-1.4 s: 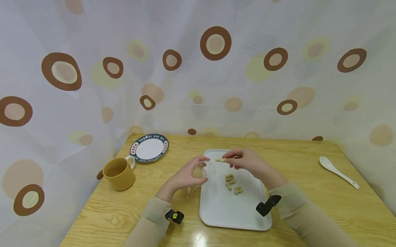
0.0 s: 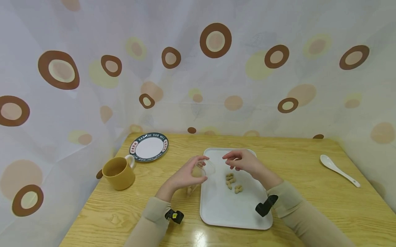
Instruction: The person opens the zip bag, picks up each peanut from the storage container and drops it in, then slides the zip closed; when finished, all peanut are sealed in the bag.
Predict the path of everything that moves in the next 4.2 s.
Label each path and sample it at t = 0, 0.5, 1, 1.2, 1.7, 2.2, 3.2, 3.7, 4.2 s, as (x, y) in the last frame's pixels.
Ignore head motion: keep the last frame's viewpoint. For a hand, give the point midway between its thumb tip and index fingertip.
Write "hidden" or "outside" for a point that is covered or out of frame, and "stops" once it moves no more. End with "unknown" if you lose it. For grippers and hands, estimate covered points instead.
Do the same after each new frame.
peanut in shell: (230, 175) (230, 175) (230, 175) (230, 175) (230, 175) (230, 173) (225, 162) (213, 162) hidden
right hand: (228, 159) (234, 163) (234, 169) (234, 169) (234, 171) (235, 170) (230, 160) (218, 160) (217, 163)

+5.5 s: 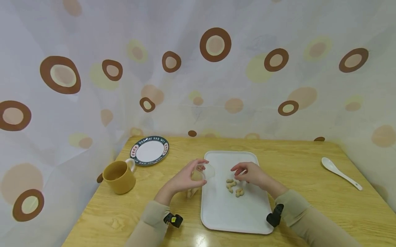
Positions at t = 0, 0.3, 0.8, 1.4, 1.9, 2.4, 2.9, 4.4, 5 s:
peanut in shell: (230, 180) (230, 180) (230, 180) (229, 181) (230, 181) (230, 171) (220, 161) hidden hidden
right hand: (236, 172) (236, 174) (234, 178) (232, 180) (233, 181) (233, 170) (224, 161) (225, 163) (232, 167)

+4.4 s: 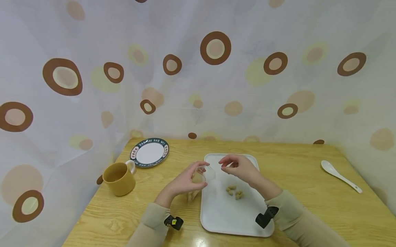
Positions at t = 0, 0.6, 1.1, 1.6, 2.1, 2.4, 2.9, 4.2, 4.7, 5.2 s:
right hand: (224, 165) (232, 169) (236, 174) (236, 181) (236, 184) (236, 185) (237, 180) (216, 166) (225, 169) (236, 175)

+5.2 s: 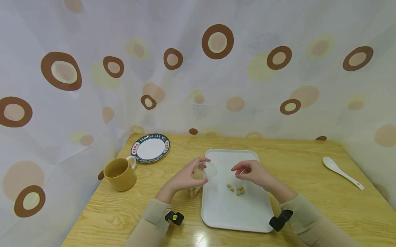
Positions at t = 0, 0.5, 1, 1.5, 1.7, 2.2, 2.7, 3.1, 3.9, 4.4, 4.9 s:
peanut in shell: (241, 192) (241, 192) (241, 192) (240, 192) (240, 191) (239, 191) (239, 180) (235, 167) hidden hidden hidden
right hand: (237, 171) (243, 180) (245, 186) (244, 188) (245, 189) (244, 189) (243, 180) (240, 167) (216, 164) (226, 165) (235, 169)

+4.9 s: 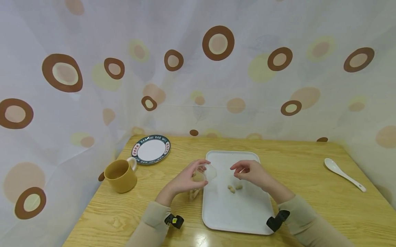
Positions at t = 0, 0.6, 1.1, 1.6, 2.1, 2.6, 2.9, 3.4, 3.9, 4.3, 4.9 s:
peanut in shell: (239, 187) (239, 187) (239, 187) (238, 187) (236, 177) (228, 165) (220, 162) (211, 169) hidden hidden hidden
right hand: (236, 170) (241, 180) (241, 183) (240, 184) (238, 175) (231, 164) (224, 162) (214, 162) (225, 164) (230, 170) (233, 181)

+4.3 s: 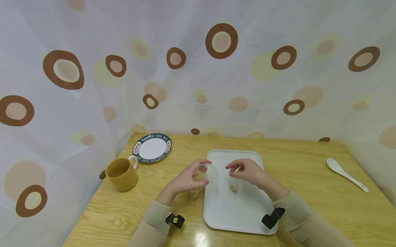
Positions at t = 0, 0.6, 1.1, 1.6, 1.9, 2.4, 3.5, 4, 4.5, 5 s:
clear plastic zip bag: (202, 178) (202, 178) (202, 178) (202, 178) (202, 178) (203, 178) (205, 176) (210, 166) (215, 168) (221, 170)
peanut in shell: (233, 188) (233, 188) (233, 188) (232, 187) (232, 182) (232, 165) hidden hidden hidden hidden
left hand: (214, 169) (214, 169) (215, 169) (215, 169) (215, 169) (215, 168) (217, 165) (220, 157) (223, 151) (226, 150)
right hand: (231, 169) (234, 180) (234, 184) (234, 186) (235, 181) (233, 164) (227, 161) (230, 160) stops

